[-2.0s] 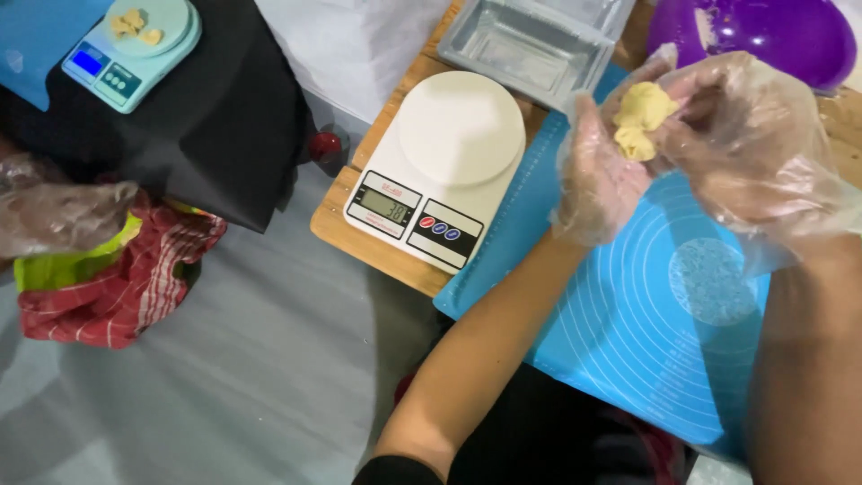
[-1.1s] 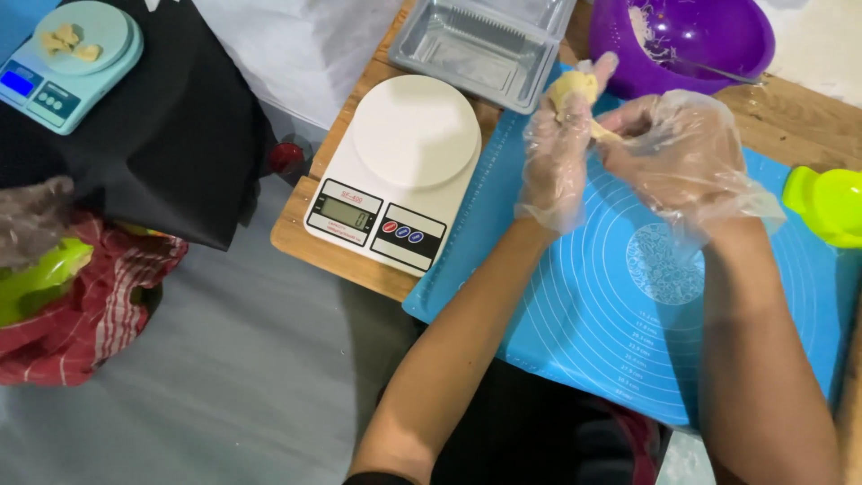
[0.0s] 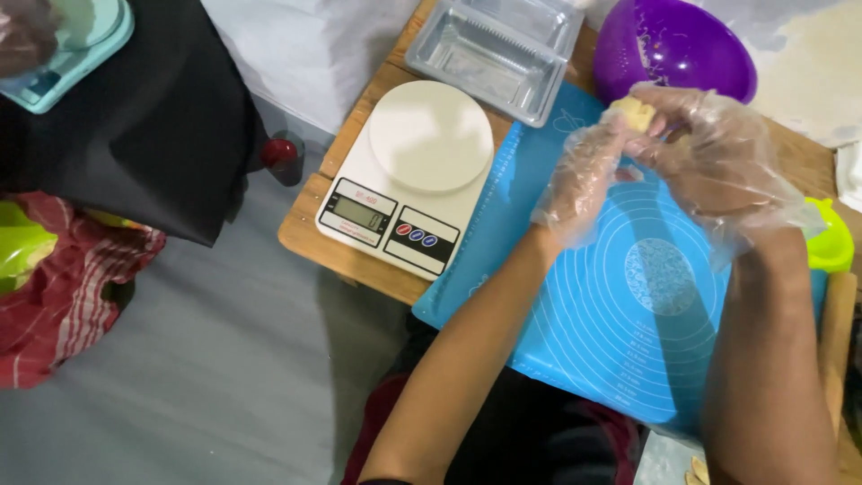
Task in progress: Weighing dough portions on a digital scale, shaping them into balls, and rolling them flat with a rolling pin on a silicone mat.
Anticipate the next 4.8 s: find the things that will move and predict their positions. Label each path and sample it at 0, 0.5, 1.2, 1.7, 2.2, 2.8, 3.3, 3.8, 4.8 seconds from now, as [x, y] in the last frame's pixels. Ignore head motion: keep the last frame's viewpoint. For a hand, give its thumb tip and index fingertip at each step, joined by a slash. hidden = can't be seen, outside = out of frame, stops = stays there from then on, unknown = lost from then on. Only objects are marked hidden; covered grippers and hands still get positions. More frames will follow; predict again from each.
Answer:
yellow dough portion: [630, 115] [572, 131] [444, 138] [444, 138] [444, 138] [446, 135] [509, 121] [668, 142] [645, 138]
left hand: [624, 122]/[646, 119] [594, 129]/[580, 154] [636, 161]/[639, 171] [666, 171]/[670, 165] [670, 171]/[666, 154] [609, 170]/[616, 180] [619, 159]/[614, 171] [661, 152]/[663, 129] [666, 162]/[654, 115]
right hand: [627, 140]/[633, 97] [592, 128]/[587, 110] [602, 77]/[599, 54] unknown

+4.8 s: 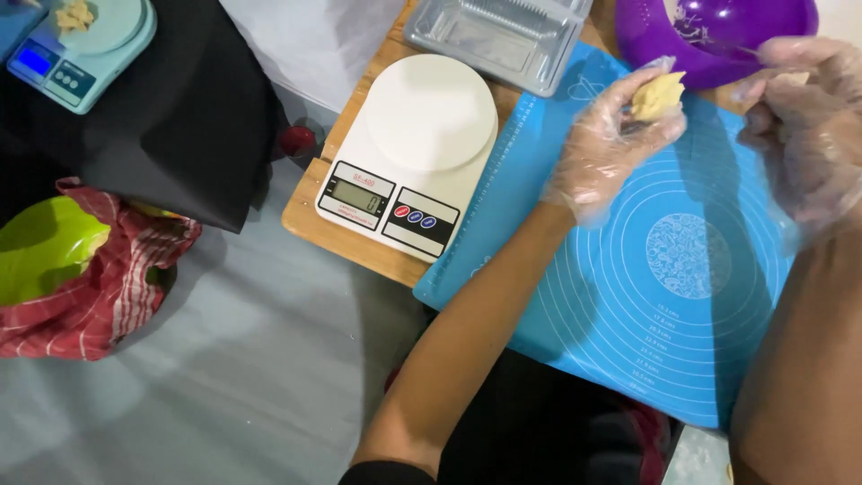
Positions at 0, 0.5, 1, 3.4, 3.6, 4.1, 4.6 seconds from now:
yellow dough portion: [657, 96] [688, 84] [498, 125] [735, 161] [735, 161] [735, 161] [433, 105]
small yellow dough scrap: [792, 78] [756, 89] [563, 109] outside outside hidden hidden
left hand: [682, 122]/[672, 69] [680, 116]/[675, 60] [686, 120]/[705, 87] [706, 137]/[729, 108] [753, 156]/[770, 123] [724, 202]/[741, 189] [637, 158]/[639, 156]
right hand: [760, 82]/[762, 68] [722, 91]/[714, 100] [521, 116]/[533, 100] outside outside outside [426, 112]/[432, 84]

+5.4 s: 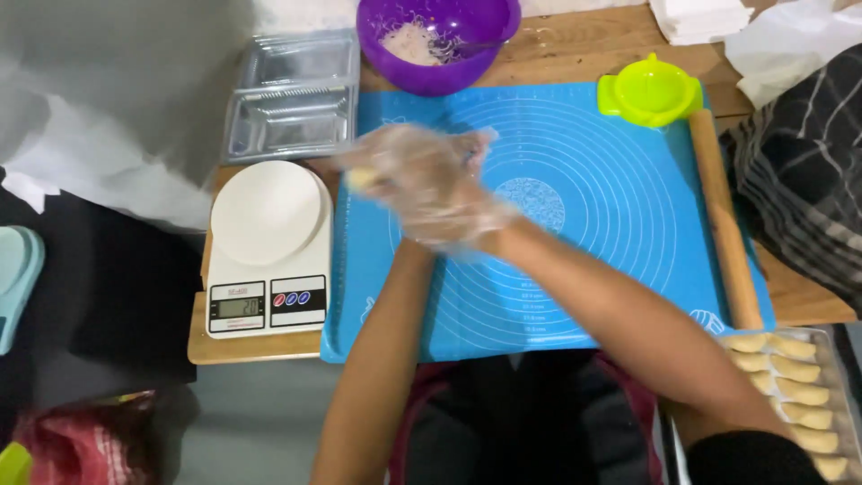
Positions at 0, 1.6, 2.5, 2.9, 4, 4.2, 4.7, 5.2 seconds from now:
yellow dough portion: [361, 178] hidden [498, 125] [495, 129] [520, 134] [511, 137] [505, 151] [505, 148]
left hand: [376, 141]/[352, 144] [510, 145]/[507, 116] [515, 148]/[507, 104] [499, 144]/[489, 100] [508, 158]/[498, 117] [497, 158]/[490, 122] [489, 162]/[488, 134] [500, 163]/[491, 134]
right hand: [365, 182]/[362, 162] [478, 174]/[468, 145] [413, 193]/[406, 193] [421, 157]/[428, 192] [521, 139]/[521, 122] [507, 158]/[503, 132] [509, 153]/[506, 138] [523, 153]/[507, 142]

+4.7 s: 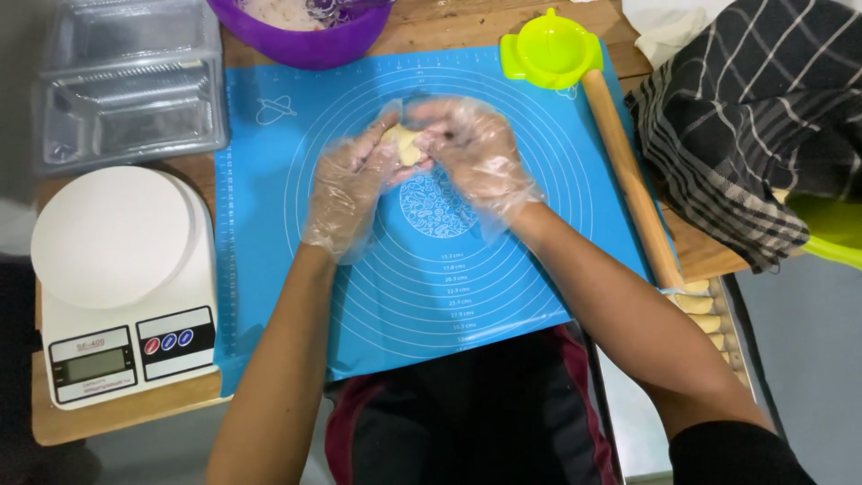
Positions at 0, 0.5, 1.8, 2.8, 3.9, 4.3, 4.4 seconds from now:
left hand: [395, 150]/[389, 116] [406, 150]/[392, 116] [414, 154]/[391, 132] [420, 159]/[405, 115] [418, 156]/[396, 127] [407, 154]/[396, 131] [406, 155]/[395, 124]
right hand: [416, 138]/[409, 121] [431, 137]/[411, 126] [416, 124]/[415, 108] [414, 131]/[412, 108] [420, 125]/[421, 111] [399, 132]/[400, 111] [413, 122]/[409, 104]

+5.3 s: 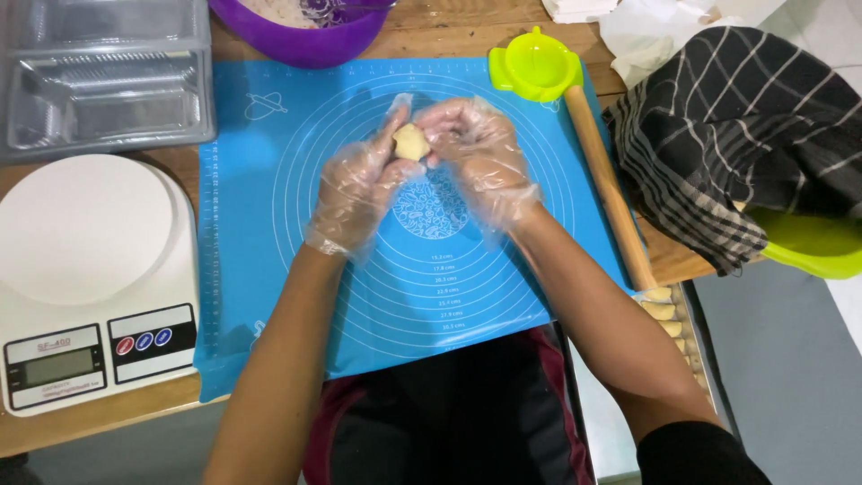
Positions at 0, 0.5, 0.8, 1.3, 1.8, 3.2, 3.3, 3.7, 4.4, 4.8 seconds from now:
yellow dough portion: [411, 141] [392, 140] [408, 146] [405, 141] [393, 138] [399, 144] [397, 141] [401, 131] [393, 134] [404, 145]
left hand: [411, 160]/[397, 123] [401, 162]/[394, 117] [409, 163]/[399, 120] [406, 156]/[402, 127] [383, 137]/[388, 135] [411, 162]/[395, 117] [407, 158]/[393, 117] [394, 159]/[395, 136] [403, 146]/[396, 123] [397, 157]/[399, 142]
right hand: [420, 128]/[419, 116] [402, 139]/[408, 128] [421, 136]/[414, 124] [418, 139]/[413, 119] [407, 160]/[393, 128] [414, 147]/[413, 139] [414, 153]/[409, 143] [404, 143]/[404, 121] [415, 139]/[406, 120] [412, 140]/[414, 124]

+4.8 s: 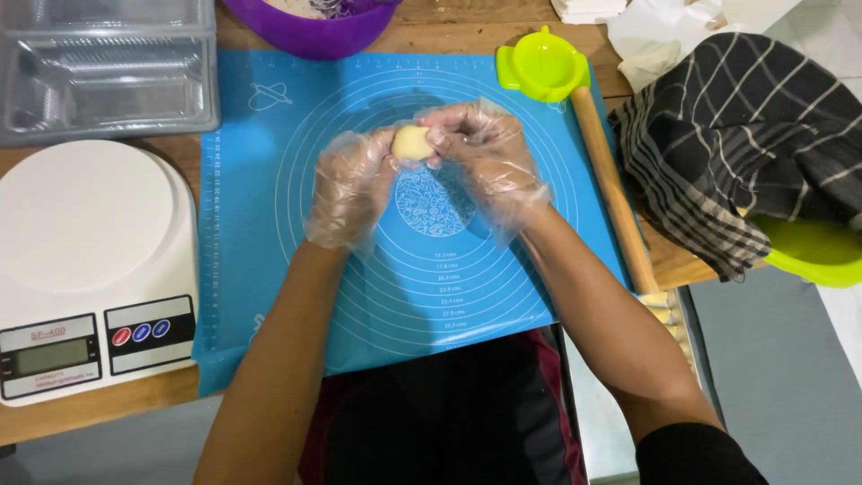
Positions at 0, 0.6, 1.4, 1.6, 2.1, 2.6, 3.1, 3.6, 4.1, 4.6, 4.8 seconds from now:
yellow dough portion: [412, 141] [409, 132] [402, 129] [407, 138] [397, 139] [408, 146] [414, 146] [411, 140] [399, 131] [406, 126] [419, 113]
left hand: [404, 153]/[407, 138] [411, 154]/[403, 159] [405, 146]/[393, 110] [412, 156]/[401, 108] [404, 151]/[402, 119] [402, 146]/[407, 128] [406, 150]/[405, 146] [408, 151]/[399, 160] [411, 149]/[407, 159] [407, 144]/[406, 168] [402, 130]/[410, 124]
right hand: [421, 136]/[423, 120] [417, 134]/[415, 117] [406, 137]/[408, 126] [443, 140]/[415, 122] [416, 152]/[408, 132] [418, 130]/[416, 136] [420, 131]/[426, 128] [414, 133]/[420, 127] [410, 126]/[402, 112] [400, 150]/[400, 103] [406, 134]/[419, 89]

